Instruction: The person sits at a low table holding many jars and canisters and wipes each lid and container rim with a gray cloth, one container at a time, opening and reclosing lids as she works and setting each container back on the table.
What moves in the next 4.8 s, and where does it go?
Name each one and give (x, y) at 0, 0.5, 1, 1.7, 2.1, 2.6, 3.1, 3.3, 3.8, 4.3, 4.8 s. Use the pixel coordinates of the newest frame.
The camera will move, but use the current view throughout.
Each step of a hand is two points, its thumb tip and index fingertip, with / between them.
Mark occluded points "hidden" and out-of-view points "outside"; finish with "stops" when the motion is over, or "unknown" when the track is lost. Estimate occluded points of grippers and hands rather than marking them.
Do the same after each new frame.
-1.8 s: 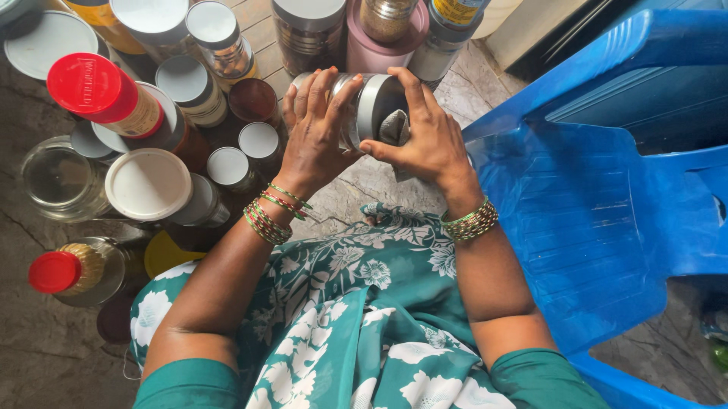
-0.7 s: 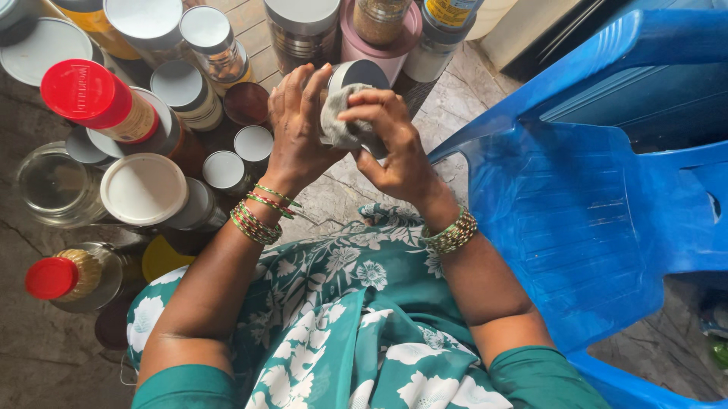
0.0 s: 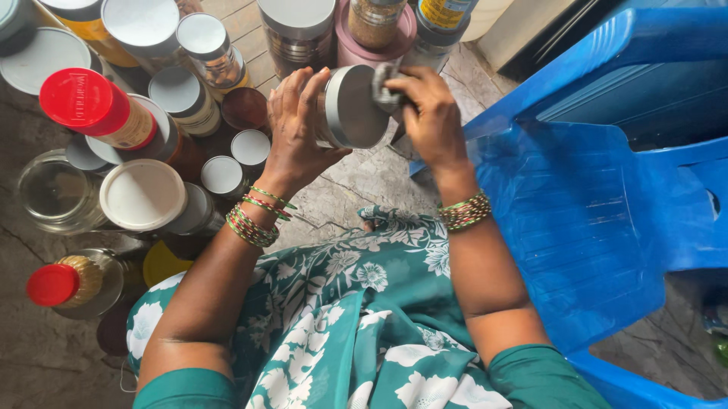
large clear jar with gray lid: (339, 107) (344, 106) (339, 109) (345, 116) (331, 114) (350, 126) (342, 120) (350, 126) (344, 114) (366, 121) (349, 125)
gray cloth: (388, 89) (350, 130) (358, 101) (388, 77) (397, 91) (400, 66) (387, 84) (397, 63) (391, 87) (420, 56) (388, 69)
left hand: (349, 154)/(324, 72) (351, 152)/(332, 75) (350, 155)/(328, 73) (326, 133)/(323, 87) (300, 125)/(305, 83) (316, 139)/(330, 92) (345, 144)/(302, 75) (338, 140)/(323, 82) (370, 167)/(314, 83) (355, 150)/(316, 80) (335, 152)/(320, 83)
right hand: (407, 104)/(391, 86) (365, 153)/(356, 145) (387, 128)/(377, 106) (397, 102)/(384, 76) (411, 128)/(405, 83) (402, 98)/(362, 98) (384, 124)/(395, 70) (402, 110)/(396, 70) (384, 130)/(400, 72) (422, 100)/(401, 72) (390, 100)/(383, 113)

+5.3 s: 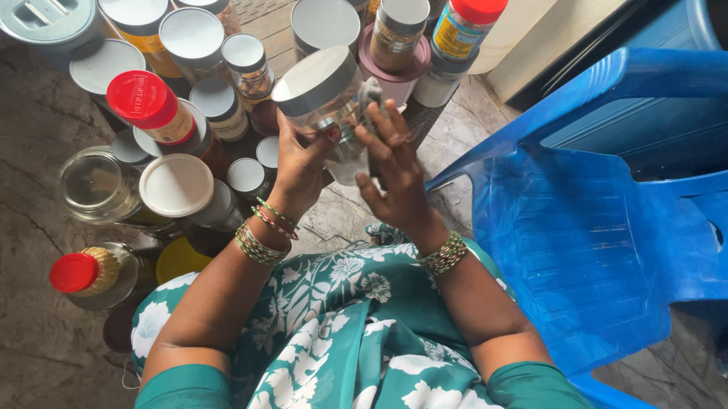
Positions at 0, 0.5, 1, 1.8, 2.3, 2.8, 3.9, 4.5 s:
large clear jar with gray lid: (330, 111) (363, 133) (361, 122) (350, 123) (375, 148) (360, 143) (327, 122) (340, 121)
gray cloth: (369, 102) (402, 90) (409, 103) (368, 127) (404, 83) (403, 98) (423, 101) hidden
left hand: (336, 132)/(306, 92) (355, 164)/(344, 105) (375, 170)/(340, 102) (347, 153)/(331, 96) (350, 170)/(350, 104) (363, 164)/(334, 98) (335, 130)/(311, 84) (348, 172)/(321, 97)
right hand: (365, 170)/(360, 132) (400, 137)/(392, 91) (403, 129)/(429, 82) (377, 163)/(377, 125) (428, 117)/(412, 88) (406, 128)/(410, 90) (428, 129)/(435, 92) (410, 117)/(355, 121)

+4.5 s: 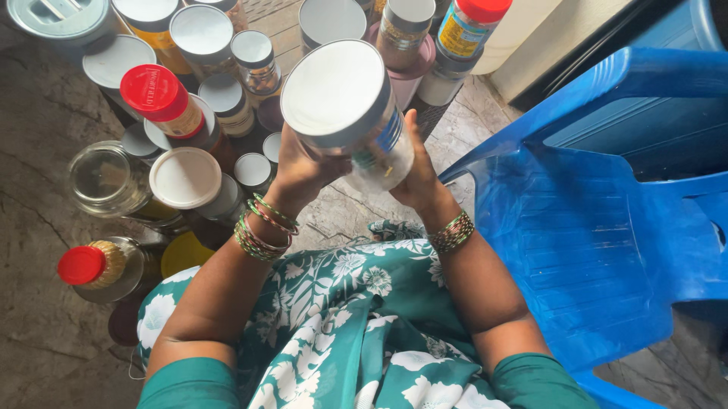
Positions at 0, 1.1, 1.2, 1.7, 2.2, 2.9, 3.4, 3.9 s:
large clear jar with gray lid: (347, 114) (358, 117) (366, 138) (372, 142) (330, 78) outside outside outside
gray cloth: hidden (365, 154) (405, 121) (443, 117) (399, 86) outside outside outside
left hand: (353, 167)/(327, 93) (377, 177)/(354, 90) (377, 189)/(363, 102) (376, 194)/(366, 106) (371, 132)/(302, 36) outside outside (247, 17)/outside
right hand: (414, 114)/(359, 118) (397, 166)/(376, 146) (429, 136)/(407, 104) (462, 124)/(439, 99) (386, 120)/(407, 54) outside (403, 7)/outside (382, 15)/outside

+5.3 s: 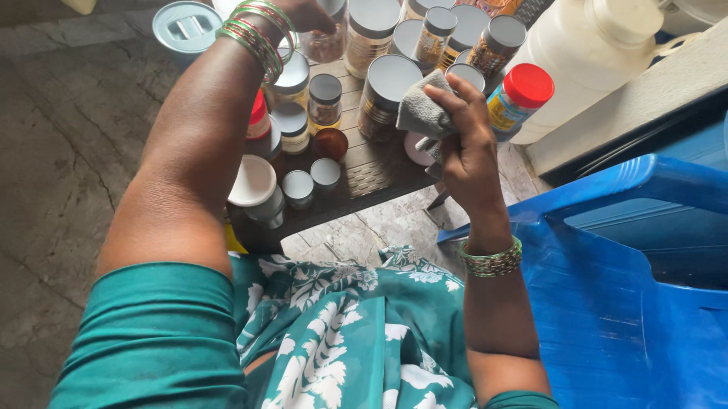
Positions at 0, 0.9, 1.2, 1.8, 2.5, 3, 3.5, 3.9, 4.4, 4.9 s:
gray cloth: (425, 110) (417, 157) (371, 168) (376, 165) (381, 174) (412, 168) (413, 155) (376, 170) (407, 150) (400, 148)
gray-lidded jar of peanuts: (325, 32) (384, 171) (374, 174) (378, 181) (382, 186) (383, 169) (378, 181) (371, 161) (374, 169) (379, 176)
left hand: (342, 31)/(322, 18) (388, 203)/(370, 137) (385, 203)/(362, 134) (391, 209)/(372, 139) (390, 214)/(376, 142) (392, 198)/(370, 144) (360, 164)/(378, 148) (352, 155)/(369, 141) (346, 155)/(358, 139) (362, 158)/(374, 146)
right hand: (454, 141)/(430, 91) (427, 184)/(412, 154) (368, 191)/(366, 169) (391, 187)/(383, 157) (405, 184)/(384, 169) (418, 185)/(413, 155) (415, 169)/(418, 144) (382, 192)/(381, 168) (398, 176)/(410, 146) (403, 170)/(408, 140)

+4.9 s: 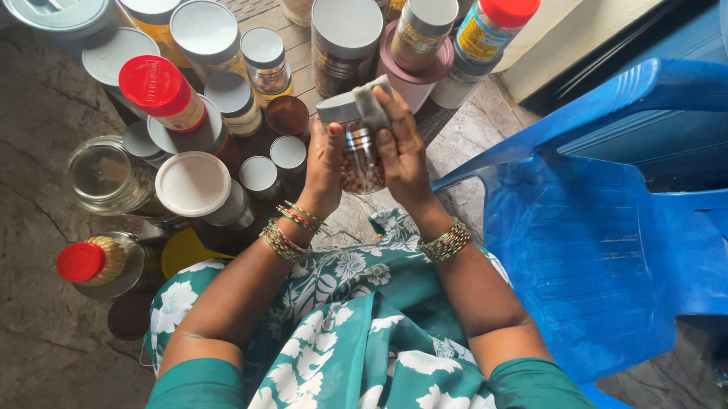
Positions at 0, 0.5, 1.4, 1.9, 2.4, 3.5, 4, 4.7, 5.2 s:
gray cloth: (373, 103) (388, 101) (392, 110) (416, 91) (403, 103) (389, 172) (393, 170) (391, 100) (392, 73)
gray-lidded jar of peanuts: (355, 142) (357, 119) (357, 120) (374, 124) (365, 131) (343, 117) (346, 117) (311, 72) outside
left hand: (330, 124)/(340, 106) (320, 115)/(327, 91) (351, 129)/(331, 80) (370, 131)/(341, 89) (379, 153)/(354, 98) (369, 162)/(322, 80) (365, 162)/(327, 89) (355, 116)/(282, 48) outside
right hand: (382, 129)/(380, 92) (386, 128)/(396, 86) (380, 138)/(406, 90) (411, 121)/(420, 83) (401, 123)/(407, 87) (403, 119)/(369, 134) (409, 114)/(364, 127) (393, 113)/(379, 101) (384, 87)/(394, 44)

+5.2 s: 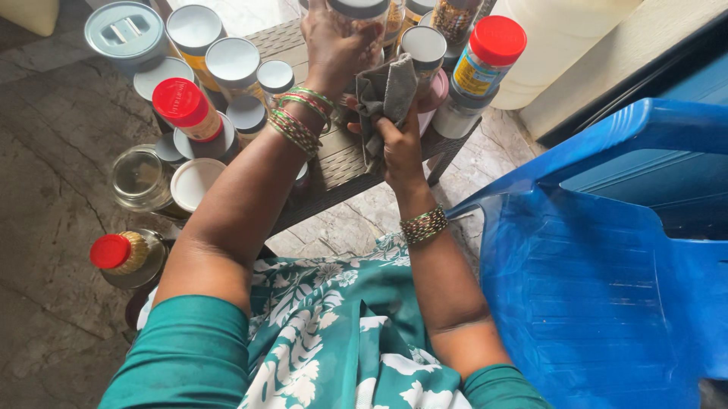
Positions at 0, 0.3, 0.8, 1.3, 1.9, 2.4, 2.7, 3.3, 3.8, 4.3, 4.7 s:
gray cloth: (384, 102) (392, 101) (357, 119) (337, 137) (374, 143) (381, 146) (358, 159) (369, 147) (351, 163) (340, 163) (384, 154)
gray-lidded jar of peanuts: (359, 23) (364, 41) (357, 57) (357, 57) hidden hidden hidden hidden hidden hidden hidden
small gray-lidded jar with red contents: (300, 174) (300, 174) (300, 174) (300, 174) (300, 174) (334, 165) (336, 166) (337, 162) (338, 168) (334, 171) (334, 161)
left hand: (379, 24)/outside (355, 40)/(328, 6) (273, 126)/(260, 88) (292, 142)/(283, 108) (305, 187)/(295, 146) (345, 189)/(340, 145) (358, 184)/(335, 148) (344, 184)/(344, 142) (354, 187)/(341, 152) (355, 187)/(343, 151) (346, 177)/(336, 143)
right hand: (377, 115)/(387, 77) (382, 111)/(389, 82) (355, 129)/(351, 114) (337, 130)/(334, 115) (377, 136)/(365, 120) (371, 143)/(380, 123) (350, 171)/(351, 152) (366, 163)/(356, 149) (366, 171)/(353, 146) (359, 170)/(338, 152) (395, 161)/(372, 141)

